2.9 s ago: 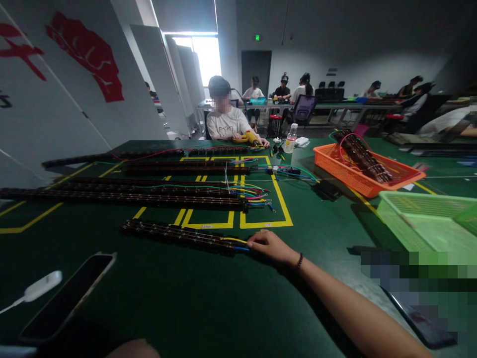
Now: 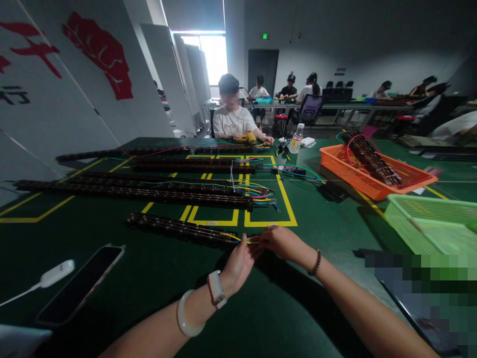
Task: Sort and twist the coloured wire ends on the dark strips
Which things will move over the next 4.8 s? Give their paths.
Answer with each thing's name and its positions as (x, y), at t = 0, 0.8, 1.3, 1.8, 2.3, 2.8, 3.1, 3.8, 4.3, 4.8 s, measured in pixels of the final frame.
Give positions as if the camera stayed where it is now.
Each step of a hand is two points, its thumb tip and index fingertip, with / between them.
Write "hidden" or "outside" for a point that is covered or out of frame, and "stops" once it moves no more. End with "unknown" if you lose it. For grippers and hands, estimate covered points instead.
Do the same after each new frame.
left hand: (248, 236)/(259, 237) (249, 236)/(260, 236) (250, 236)/(262, 242) (251, 238)/(261, 248) (251, 237)/(263, 242) (257, 241)/(268, 245) (263, 246)/(274, 267) (260, 241)/(274, 259) (255, 235)/(271, 256) (251, 229)/(261, 237)
right hand: (261, 244)/(259, 245) (264, 236)/(271, 241) (269, 236)/(274, 240) (267, 239)/(274, 242) (265, 259)/(275, 258) (271, 243)/(275, 245) (269, 251)/(278, 252) (256, 234)/(256, 236) (255, 246)/(259, 246) (256, 246)/(251, 240)

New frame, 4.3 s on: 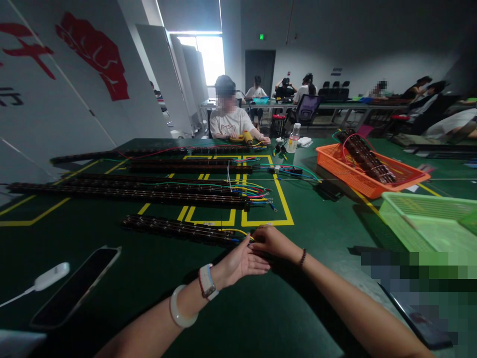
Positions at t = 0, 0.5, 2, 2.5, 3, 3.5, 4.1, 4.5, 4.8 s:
left hand: (251, 234)/(268, 254) (247, 228)/(257, 236) (245, 233)/(254, 238) (248, 235)/(251, 238) (246, 231)/(256, 235) (246, 231)/(256, 233) (244, 231)/(249, 235) (243, 232)/(248, 239) (239, 230)/(248, 240)
right hand: (251, 245)/(256, 245) (253, 245)/(248, 240) (257, 242)/(257, 243) (253, 246)/(248, 241) (278, 242)/(276, 244) (270, 255)/(265, 252) (260, 266)/(250, 270) (249, 262)/(252, 271) (260, 235)/(262, 238)

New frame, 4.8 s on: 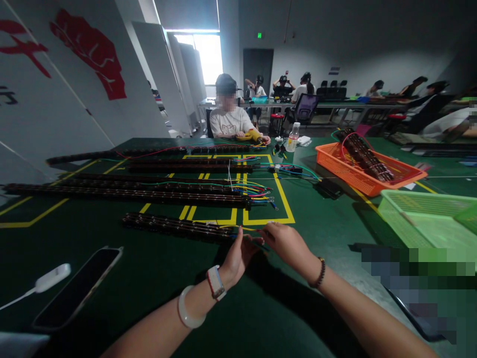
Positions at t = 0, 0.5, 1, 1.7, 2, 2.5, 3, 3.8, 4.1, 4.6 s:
left hand: (242, 228)/(250, 238) (246, 228)/(257, 234) (246, 229)/(255, 235) (246, 230)/(255, 239) (247, 232)/(254, 239) (247, 232)/(254, 238) (259, 239)/(268, 255) (264, 245)/(268, 258) (265, 246)/(268, 258) (255, 234)/(266, 246)
right hand: (262, 233)/(264, 236) (262, 220)/(263, 223) (267, 234)/(275, 239) (270, 228)/(275, 229) (267, 232)/(274, 236) (261, 250)/(275, 257) (267, 236)/(276, 242) (263, 226)/(258, 222) (259, 228)/(260, 230) (259, 237)/(258, 238)

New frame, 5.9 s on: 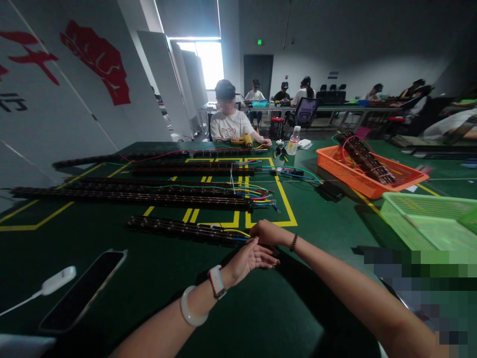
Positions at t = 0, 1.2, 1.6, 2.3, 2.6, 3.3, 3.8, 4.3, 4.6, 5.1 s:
left hand: (258, 237)/(273, 254) (248, 234)/(253, 233) (248, 233)/(259, 232) (249, 231)/(262, 231) (248, 233)/(257, 235) (250, 232)/(261, 237) (248, 231)/(261, 234) (251, 233)/(260, 235) (252, 234)/(258, 239) (251, 233)/(258, 241)
right hand: (253, 239)/(254, 243) (250, 252)/(244, 237) (258, 233)/(262, 235) (255, 249)/(258, 251) (258, 241)/(260, 242) (261, 257)/(259, 249) (271, 252)/(267, 244) (268, 253)/(261, 249) (266, 250)/(262, 247) (269, 227)/(268, 228)

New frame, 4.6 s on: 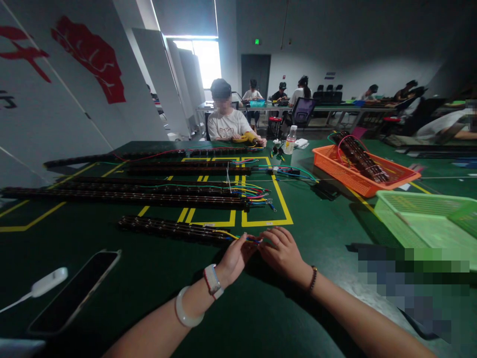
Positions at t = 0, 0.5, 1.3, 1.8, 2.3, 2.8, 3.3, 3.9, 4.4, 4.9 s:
left hand: (248, 233)/(254, 237) (247, 232)/(254, 239) (249, 233)/(256, 240) (250, 234)/(256, 239) (249, 232)/(256, 240) (249, 234)/(254, 243) (249, 235)/(254, 243) (250, 234)/(258, 241) (261, 244)/(267, 264) (261, 243)/(266, 263)
right hand: (262, 248)/(258, 246) (265, 226)/(264, 226) (263, 225)/(262, 226) (266, 230)/(265, 229) (265, 259)/(266, 257) (267, 232)/(272, 234) (265, 237)/(268, 236) (267, 247)/(258, 243) (262, 247)/(259, 244) (263, 242)/(259, 238)

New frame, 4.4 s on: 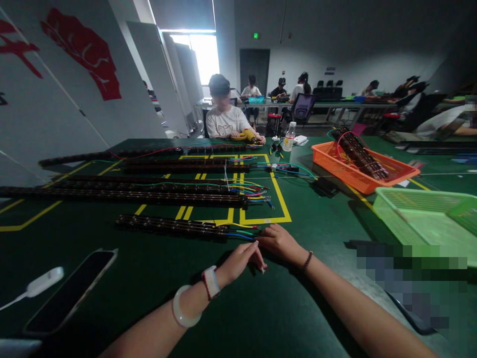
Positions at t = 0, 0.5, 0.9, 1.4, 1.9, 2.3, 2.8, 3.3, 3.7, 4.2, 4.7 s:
left hand: (259, 242)/(264, 262) (258, 241)/(263, 261) (259, 242)/(263, 262) (258, 241)/(262, 262) (257, 240)/(262, 261) (239, 227)/(256, 232) (242, 230)/(245, 230) (245, 231)/(253, 233) (245, 232)/(255, 226) stops
right hand: (260, 245)/(256, 242) (260, 240)/(257, 236) (254, 226)/(252, 223) (243, 226)/(241, 227) (240, 240)/(246, 239) (242, 235)/(246, 237) (243, 244)/(238, 233) (253, 231)/(253, 230) (255, 235)/(259, 243) (251, 239)/(255, 251) (253, 239)/(255, 245)

